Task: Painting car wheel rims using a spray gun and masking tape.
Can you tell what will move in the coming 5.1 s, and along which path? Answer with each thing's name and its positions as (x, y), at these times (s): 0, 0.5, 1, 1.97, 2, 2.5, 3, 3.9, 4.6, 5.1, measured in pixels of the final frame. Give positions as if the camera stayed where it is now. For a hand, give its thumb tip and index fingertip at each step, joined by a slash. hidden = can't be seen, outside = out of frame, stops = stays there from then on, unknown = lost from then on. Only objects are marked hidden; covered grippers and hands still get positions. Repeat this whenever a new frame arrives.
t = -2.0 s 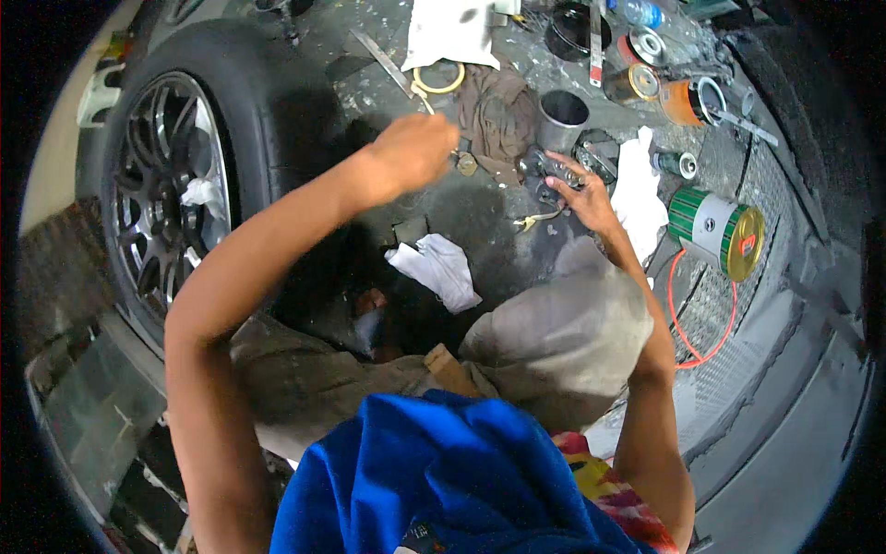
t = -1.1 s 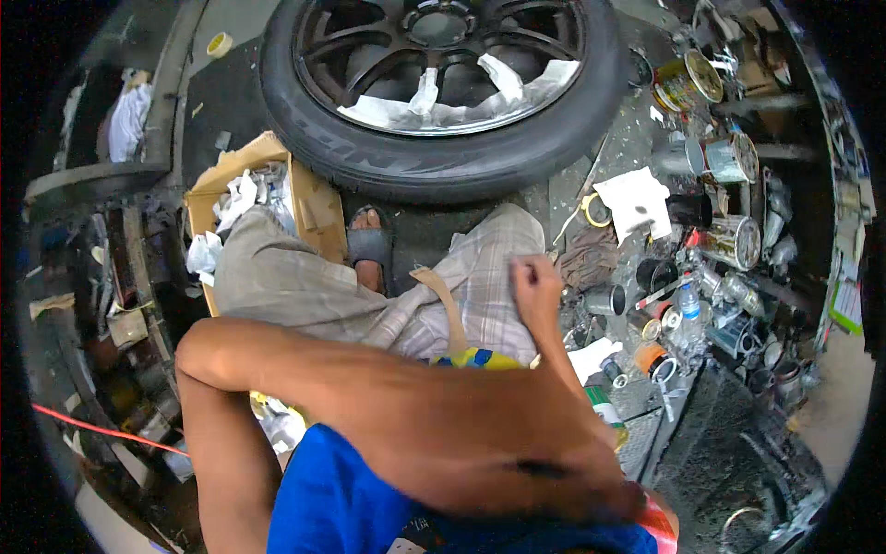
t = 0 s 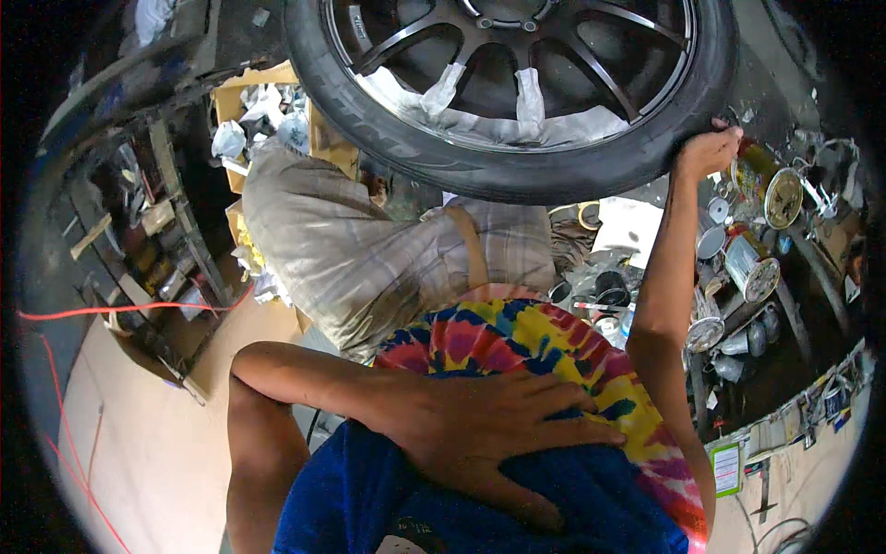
left hand: (539, 518)/(615, 431) (586, 527)/(653, 432) (616, 527)/(692, 422) (489, 476)/(559, 413) (474, 467)/(543, 406) (390, 364)/(404, 321) (425, 266)/(430, 246) (458, 51)/(466, 37) (453, 66)/(456, 68) (448, 56)/(455, 52)
right hand: (738, 131)/(711, 122) (737, 133)/(720, 129) (729, 136)/(710, 130) (734, 129)/(727, 121) (736, 130)/(729, 123) (567, 214)/(570, 212) (511, 188)/(541, 187) (520, 191)/(543, 192) stops

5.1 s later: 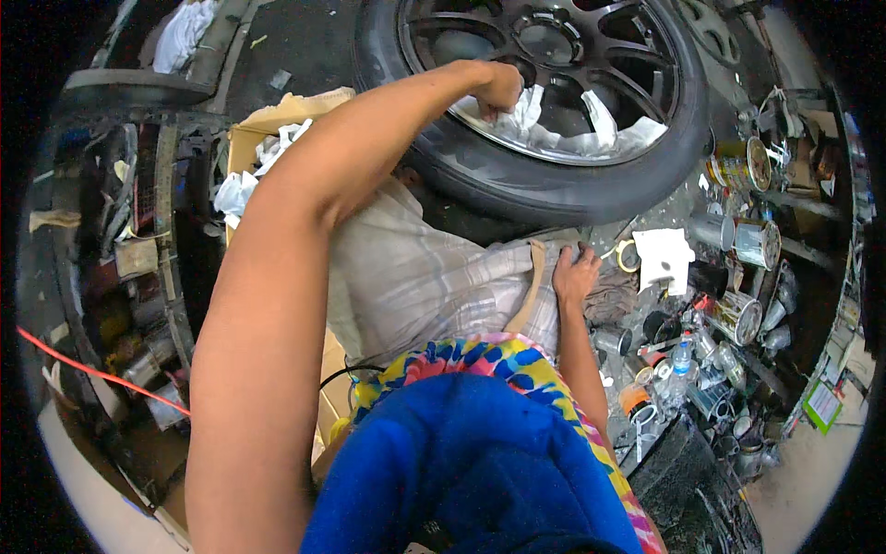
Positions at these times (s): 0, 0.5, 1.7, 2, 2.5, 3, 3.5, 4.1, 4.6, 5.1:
large white rag: (601, 386) (601, 386) (601, 386) (601, 386) (601, 386) (575, 385) (568, 416) (553, 459) (514, 429) (524, 408)
left hand: (491, 114)/(495, 112) (473, 102)/(486, 106) (614, 100)/(617, 100) (598, 81)/(601, 76) (593, 55)/(599, 53) (666, 259)/(668, 259) (616, 356)/(619, 354) (556, 432)/(559, 441) (595, 394)/(603, 391) (608, 299)/(607, 289)
right hand: (565, 248)/(584, 247) (586, 253)/(596, 252) (655, 127)/(653, 120) (712, 137)/(706, 129) (637, 387)/(634, 386) (561, 384)/(567, 391) (558, 462)/(558, 460) (557, 516)/(558, 514) (509, 497)/(509, 503) (574, 398)/(580, 408)

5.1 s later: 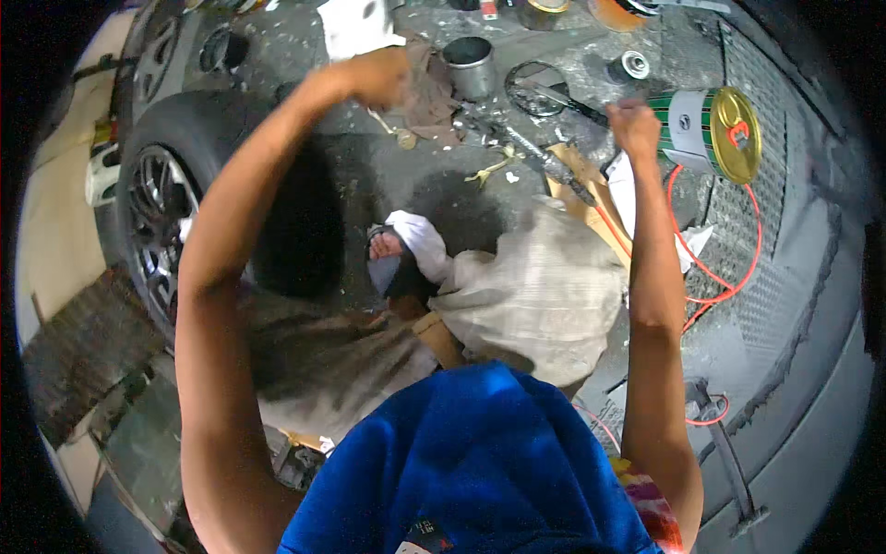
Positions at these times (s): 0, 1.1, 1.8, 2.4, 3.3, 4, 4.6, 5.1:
metal spray gun with cup and red hose: (478, 122) (478, 122) (486, 125) (471, 124) (414, 82) (407, 43) (414, 43) (406, 26)
large white rag: (623, 191) (631, 201) (674, 212) stops
brown cardboard piece: (587, 197) (587, 197) (591, 214) (616, 256) (604, 207) stops
left hand: (409, 94)/(397, 96) (486, 209)/(492, 203) (533, 127)/(522, 151) (496, 142)/(497, 169) (451, 97)/(457, 121) (444, 54)/(447, 73) (448, 48)/(442, 73) (518, 81)/(482, 82)
right hand: (613, 104)/(631, 93) (619, 162)/(622, 160) (594, 182)/(597, 165) (638, 225)/(639, 216) (657, 250)/(675, 247) (613, 236)/(621, 217) (633, 248)/(644, 234) (651, 259)/(656, 245)

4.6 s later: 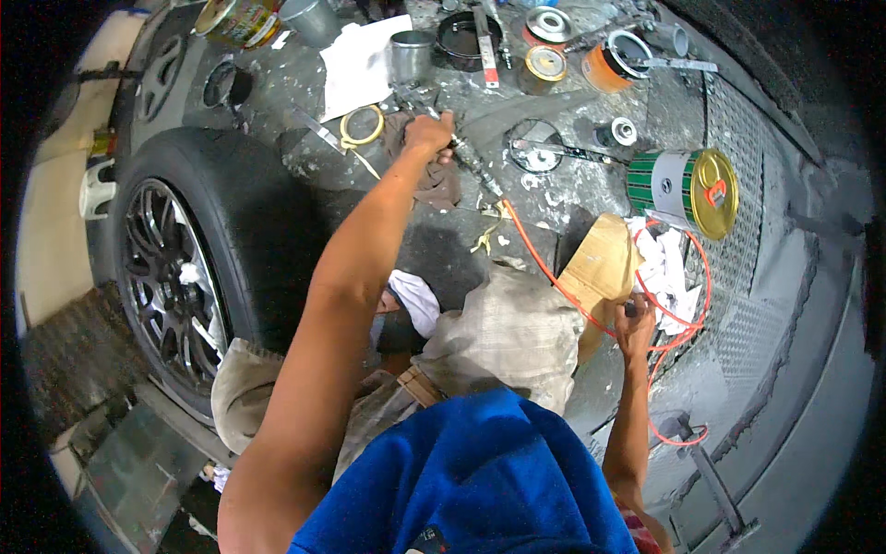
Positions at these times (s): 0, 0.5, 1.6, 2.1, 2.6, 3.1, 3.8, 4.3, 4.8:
small dark green can: (616, 133) (616, 133) (584, 122) (488, 102) outside outside hidden hidden hidden
left hand: (453, 110)/(445, 134) (518, 147)/(483, 146) (562, 151)/(567, 112) (444, 168)/(480, 83) outside outside unknown
right hand: (623, 307)/(634, 293) (640, 318)/(646, 304) (616, 146)/(598, 113) (535, 129)/(500, 63) unknown

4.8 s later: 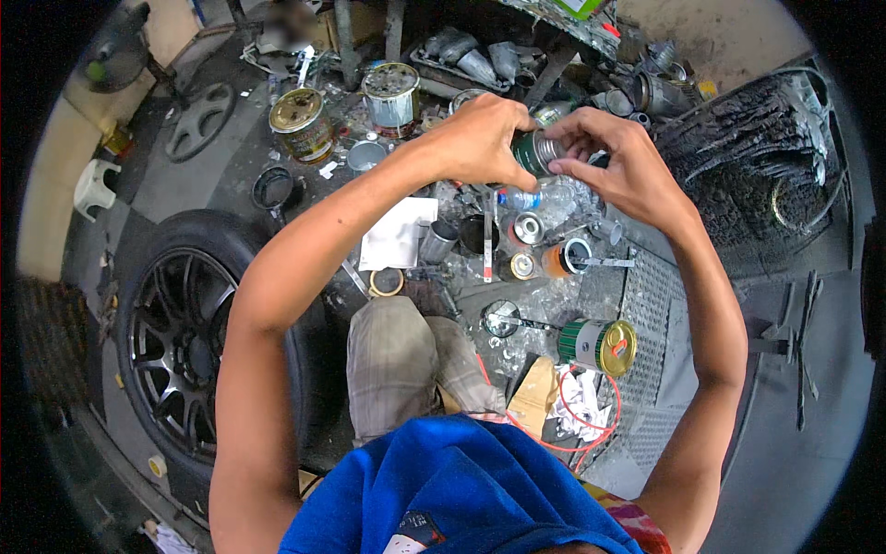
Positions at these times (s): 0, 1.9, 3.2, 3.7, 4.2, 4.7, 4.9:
large white rag: (579, 402) (579, 402) (652, 456) (677, 477) (654, 441) (680, 457) (674, 474)
brown cardboard piece: (533, 396) (533, 396) (564, 418) (585, 436) stops
left hand: (525, 184)/(522, 140) (622, 265)/(609, 247) (556, 417)/(566, 402) (702, 454)/(696, 445) (664, 392)/(650, 385) (743, 412)/(731, 406) (666, 375)/(653, 354)
right hand: (555, 167)/(555, 140) (561, 408)/(566, 399) (684, 439)/(683, 429) (702, 455)/(714, 437) (674, 470)/(668, 464) (676, 434)/(674, 420) (695, 470)/(698, 447)

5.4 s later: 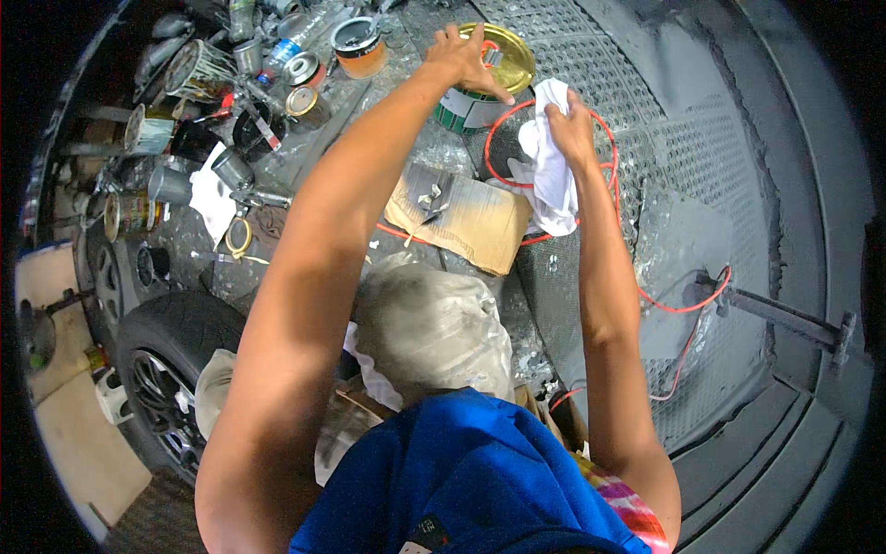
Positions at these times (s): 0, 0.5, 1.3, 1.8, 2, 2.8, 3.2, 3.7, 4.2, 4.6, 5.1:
large white rag: (552, 159) (544, 190) (543, 207) (536, 158) (564, 145) (173, 306) (203, 355) (180, 387) (201, 394) (168, 373) (245, 451)
large green and white can with gold lid: (483, 78) (512, 98) (522, 107) (481, 65) (492, 63) (491, 54) (491, 54) (491, 54) (491, 54) (491, 54) hidden
left hand: (510, 106)/(483, 27) (537, 144)/(576, 84) (554, 149)/(589, 117) (480, 89)/(480, 26) (487, 96)/(481, 42) (158, 335)/(157, 271) (355, 453)/(347, 447) (289, 510)/(283, 495) (306, 526)/(290, 498) (299, 529)/(287, 506) (309, 528)/(313, 518)
right hand: (552, 107)/(564, 93) (566, 161)/(563, 152) (561, 180)/(560, 169) (546, 123)/(544, 113) (589, 106)/(574, 101) (192, 306)/(168, 274) (207, 329)/(192, 334) (199, 355)/(189, 372) (217, 361)/(211, 381) (175, 338)/(173, 354) (257, 419)/(250, 428)

